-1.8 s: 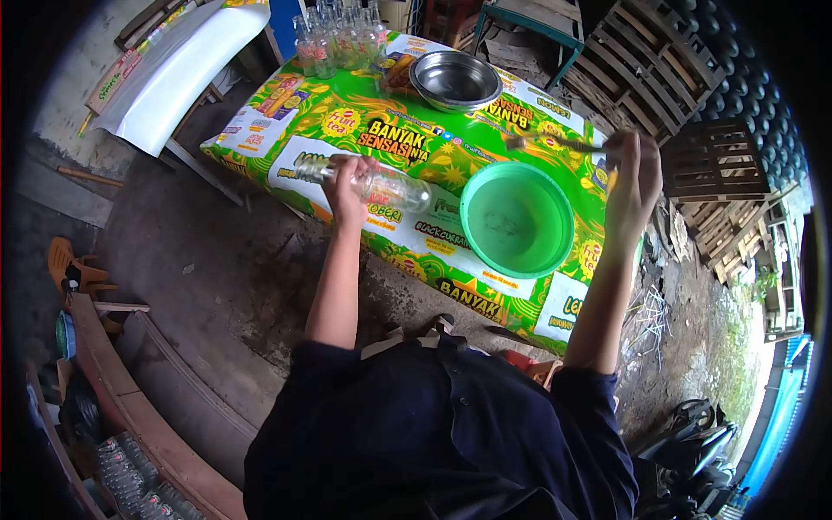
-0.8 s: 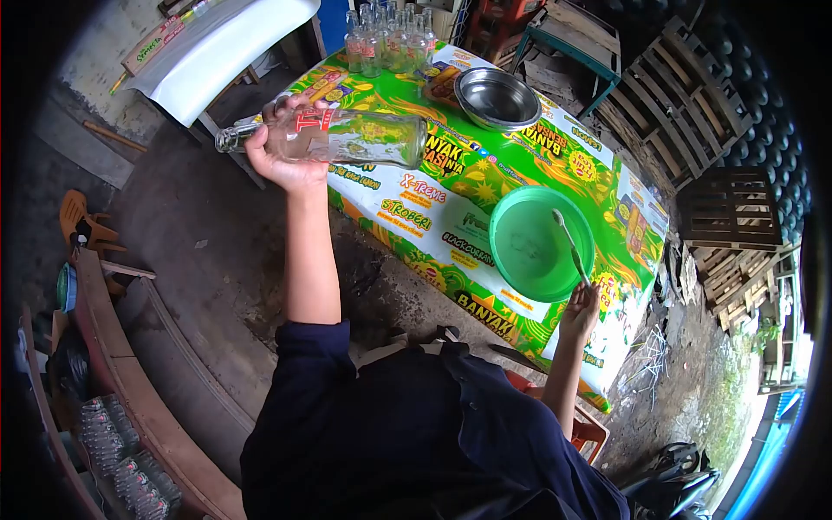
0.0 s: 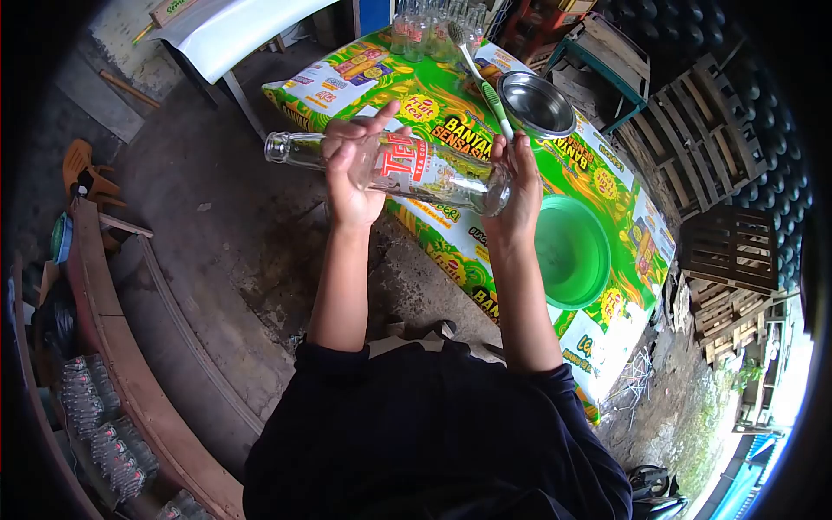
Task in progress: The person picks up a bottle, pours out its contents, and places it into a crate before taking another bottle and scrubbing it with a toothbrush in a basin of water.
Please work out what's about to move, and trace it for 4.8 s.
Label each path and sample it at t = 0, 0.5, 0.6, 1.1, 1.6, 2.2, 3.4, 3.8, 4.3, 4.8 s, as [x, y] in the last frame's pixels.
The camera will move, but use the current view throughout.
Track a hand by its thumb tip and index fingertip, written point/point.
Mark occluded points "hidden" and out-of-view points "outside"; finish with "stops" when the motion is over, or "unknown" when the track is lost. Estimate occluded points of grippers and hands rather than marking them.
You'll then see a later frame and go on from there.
clear glass bottle with red lettering: [397, 164] [330, 172] [313, 166] [259, 155] [341, 107] [442, 16] [450, 22] stops
green and white toothbrush: [482, 82] [532, 126] [573, 176] [658, 291] [626, 263] [616, 252] [623, 275] [589, 294] [593, 284] [604, 275]
left hand: [341, 145]/[357, 130] [292, 167]/[299, 159] [282, 170]/[286, 162] [262, 171]/[262, 167] [301, 107]/[316, 96] [441, 29]/[428, 28] [423, 69]/[409, 62] [542, 168]/[540, 165] [554, 192]/[548, 201] [557, 197]/[550, 202]
right hand: [530, 139]/[513, 133] [568, 193]/[558, 178] [596, 226]/[589, 213] [657, 330]/[656, 321] [655, 296]/[651, 290] [646, 285]/[638, 281] [639, 309]/[634, 302] [596, 326]/[594, 322] [599, 321]/[593, 317] [611, 316]/[605, 312]

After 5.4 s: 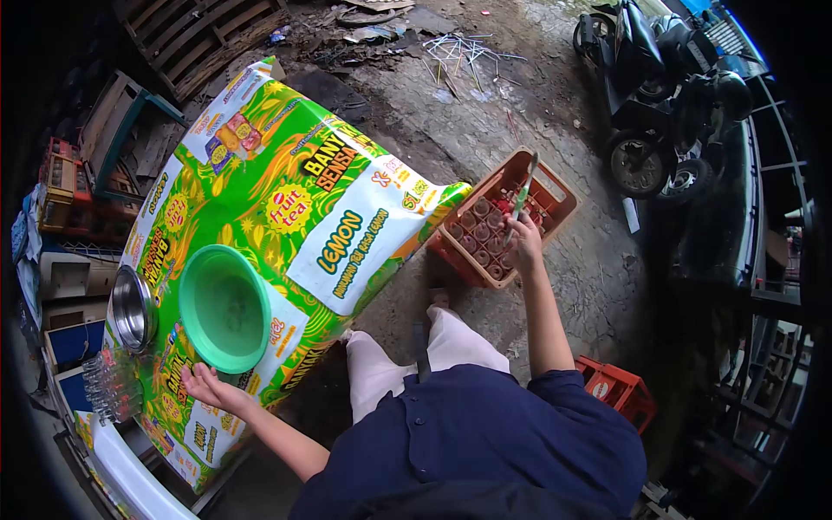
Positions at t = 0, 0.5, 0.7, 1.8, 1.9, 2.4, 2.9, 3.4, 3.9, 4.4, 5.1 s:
green and white toothbrush: [524, 188] [549, 201] [540, 202] [545, 199] [545, 199] [571, 178] [598, 51] [164, 138] [208, 315] [231, 368] [228, 287]
clear glass bottle with yellow and red label: hidden hidden [537, 220] [536, 214] [535, 215] [552, 195] [508, 88] [154, 343] [165, 379] [172, 370] [159, 381]
left hand: [197, 366]/[184, 367] [396, 280]/[367, 265] [406, 274]/[382, 254] [423, 239]/[405, 217] [424, 239]/[407, 217] [424, 237]/[402, 214] [334, 301]/[305, 289] [239, 428]/[219, 432] [234, 414]/[220, 408] [236, 396]/[224, 389] [236, 372]/[227, 373]
right hand: [508, 218]/[508, 206] [538, 228]/[547, 222] [539, 226]/[545, 221] [531, 223]/[545, 217] [532, 223]/[544, 218] [561, 206]/[572, 199] [570, 97]/[582, 91] [205, 246]/[197, 211] [220, 333]/[207, 321] [246, 355]/[236, 355] [242, 290]/[247, 284]

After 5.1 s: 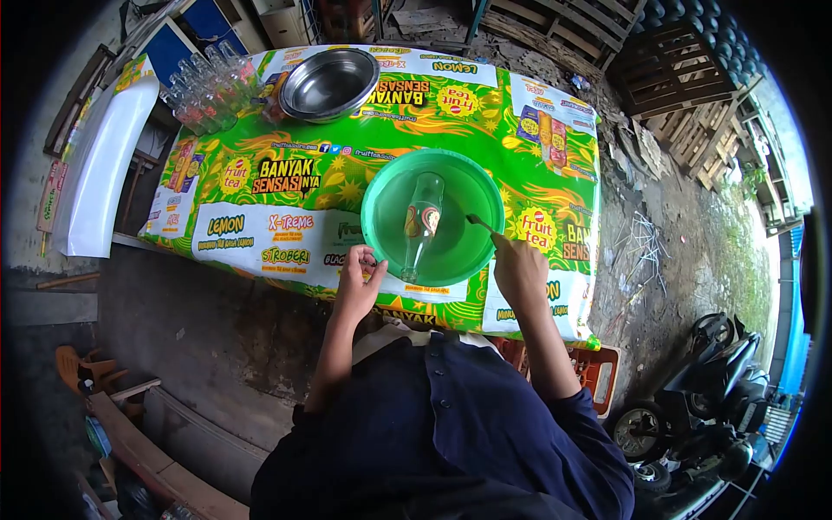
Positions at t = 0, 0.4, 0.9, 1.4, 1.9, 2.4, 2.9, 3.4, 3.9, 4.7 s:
green and white toothbrush: [487, 227] [451, 220] [460, 216] [435, 211] [442, 231] [458, 207] [472, 190] [443, 219] [456, 198] [431, 218]
left hand: [385, 264]/[372, 251] [387, 263]/[371, 251] [389, 260]/[375, 249] [415, 275]/[400, 254] [401, 263]/[389, 255] [405, 265]/[393, 255] [406, 266]/[394, 255] [396, 257]/[392, 246] [403, 261]/[395, 248] [395, 251]/[387, 248]
right hand: [499, 248]/[500, 247] [480, 253]/[468, 236] [491, 253]/[475, 232] [469, 230]/[458, 213] [472, 270]/[465, 250] [481, 243]/[473, 225] [493, 222]/[482, 201] [472, 257]/[463, 239] [480, 235]/[470, 217] [462, 251]/[449, 232]

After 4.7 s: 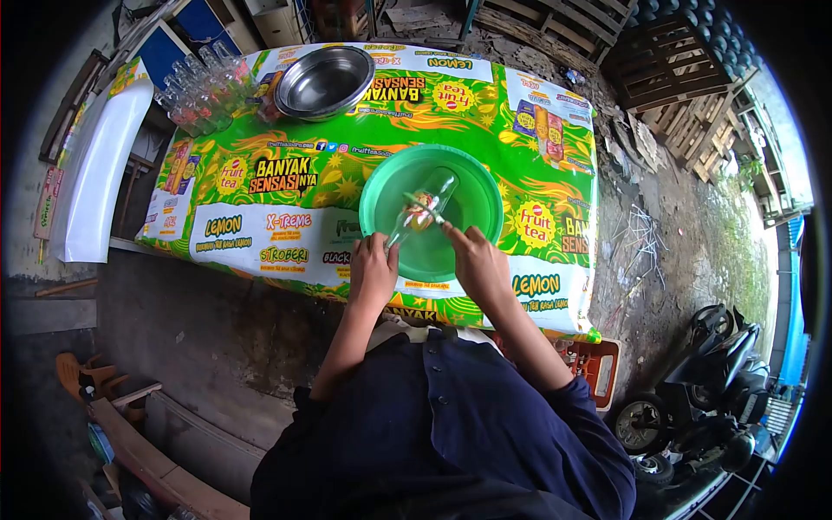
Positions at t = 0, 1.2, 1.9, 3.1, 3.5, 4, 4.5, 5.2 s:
green and white toothbrush: [430, 213] [455, 193] [469, 234] [474, 191] [451, 229] [424, 225] [422, 232] [439, 217]
right hand: [462, 246]/[449, 227] [477, 230]/[466, 208] [493, 269]/[483, 245] [496, 229]/[489, 204] [478, 277]/[470, 254] [459, 266]/[445, 245] [457, 271]/[442, 250] [467, 259]/[457, 236]

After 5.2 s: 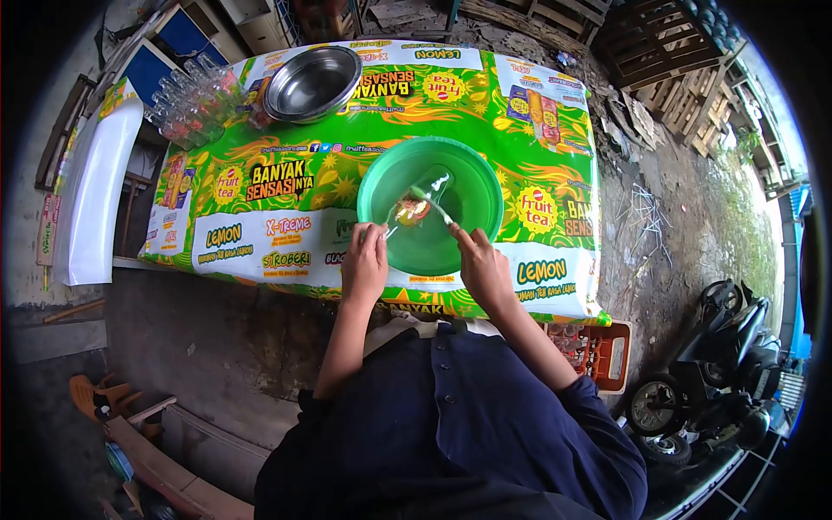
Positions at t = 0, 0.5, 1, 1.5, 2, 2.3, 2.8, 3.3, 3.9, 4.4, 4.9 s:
green and white toothbrush: [438, 209] [455, 185] [458, 183] [462, 188] [439, 219] [430, 214] [425, 217] [459, 195] [477, 208] [464, 183] [479, 199]
right hand: [469, 250]/[458, 227] [478, 226]/[467, 199] [478, 223]/[469, 195] [484, 228]/[475, 205] [478, 264]/[464, 233] [463, 263]/[446, 232] [462, 262]/[445, 234] [481, 239]/[471, 213] [493, 246]/[488, 218] [485, 221]/[476, 196] [493, 231]/[486, 209]

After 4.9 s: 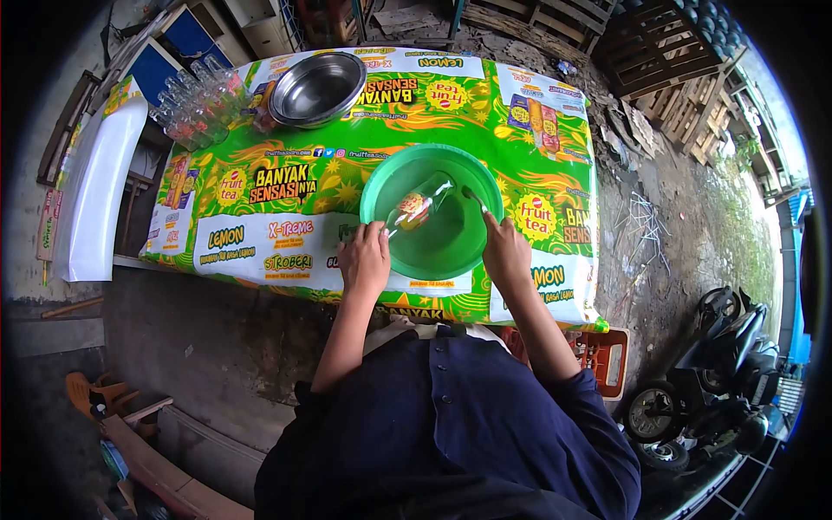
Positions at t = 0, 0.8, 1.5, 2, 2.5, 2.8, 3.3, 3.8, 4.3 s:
green and white toothbrush: [480, 205] [456, 194] [426, 224] [456, 229] [422, 221] [476, 199] [464, 225] [422, 220] [455, 200]
right hand: [493, 237]/[486, 215] [477, 236]/[466, 212] [458, 271]/[443, 242] [482, 277]/[472, 245] [456, 264]/[440, 238] [490, 236]/[484, 211] [486, 267]/[477, 238] [454, 263]/[438, 237] [476, 248]/[467, 218]

